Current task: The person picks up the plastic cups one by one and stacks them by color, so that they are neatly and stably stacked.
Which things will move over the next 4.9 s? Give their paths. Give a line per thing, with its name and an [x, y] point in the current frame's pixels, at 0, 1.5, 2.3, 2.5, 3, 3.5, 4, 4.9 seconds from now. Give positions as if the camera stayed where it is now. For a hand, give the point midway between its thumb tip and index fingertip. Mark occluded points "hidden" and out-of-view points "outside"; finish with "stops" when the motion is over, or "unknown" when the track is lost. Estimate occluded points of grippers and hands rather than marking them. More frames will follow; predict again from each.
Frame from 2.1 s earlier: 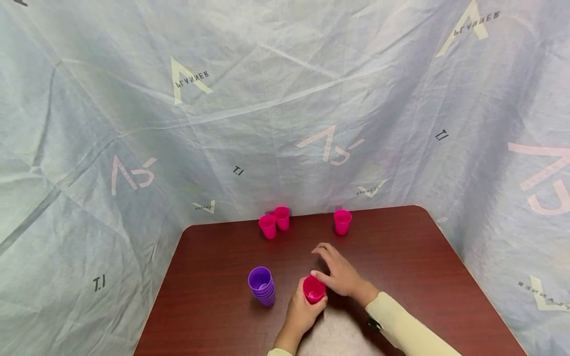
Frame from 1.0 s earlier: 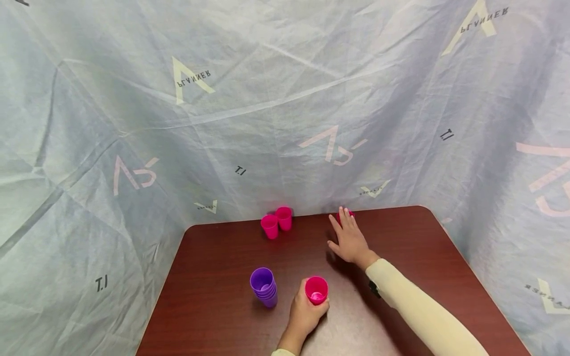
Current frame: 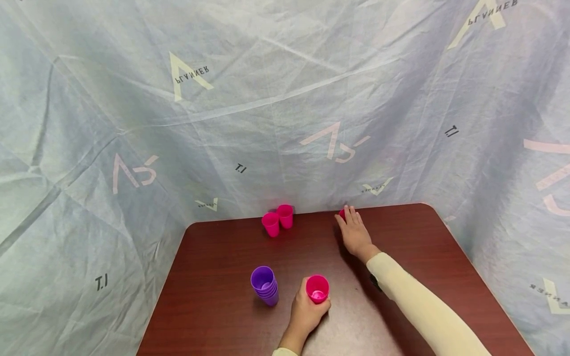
pink plastic cup: [344, 216] [346, 230] [332, 252] [331, 257] [327, 264] [324, 272] [319, 281] [316, 286]
right hand: [342, 222] [348, 234] [336, 238] [334, 244] [328, 249] [321, 262] [313, 281] [308, 291]

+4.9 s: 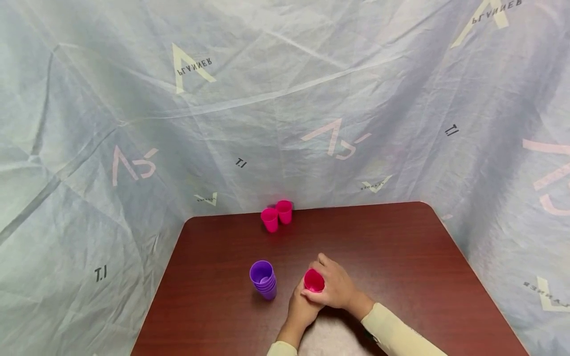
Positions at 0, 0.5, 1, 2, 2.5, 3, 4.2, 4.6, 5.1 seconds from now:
pink plastic cup: [285, 212] [285, 212] [285, 212] [285, 212] [285, 212] [285, 212] [286, 214] [290, 221] [295, 229]
right hand: [306, 286] [310, 257] [305, 248] [286, 230] [282, 219] [281, 217] [285, 213] [289, 220] [292, 229]

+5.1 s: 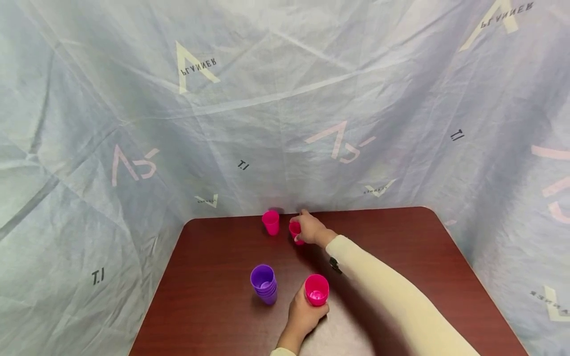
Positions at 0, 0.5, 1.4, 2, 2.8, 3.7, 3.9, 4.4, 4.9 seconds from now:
pink plastic cup: [297, 232] [303, 246] [306, 247] [307, 262] [314, 272] [316, 286] stops
right hand: [294, 232] [296, 240] [299, 236] [300, 252] [308, 267] [309, 289] stops

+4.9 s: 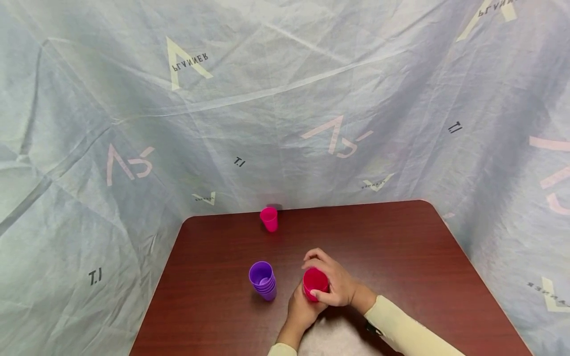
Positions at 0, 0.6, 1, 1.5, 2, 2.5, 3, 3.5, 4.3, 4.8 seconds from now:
pink plastic cup: [270, 220] [270, 220] [270, 220] [270, 220] [270, 220] [270, 220] [270, 220] [270, 220] [277, 226] [294, 237]
right hand: [308, 281] [298, 260] [295, 254] [287, 244] [279, 237] [272, 234] [267, 229] [267, 225] [273, 226] [287, 224]

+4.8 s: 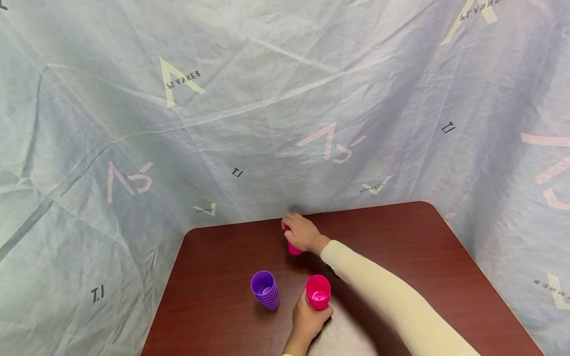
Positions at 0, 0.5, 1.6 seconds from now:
pink plastic cup: [293, 243] [304, 246] hidden

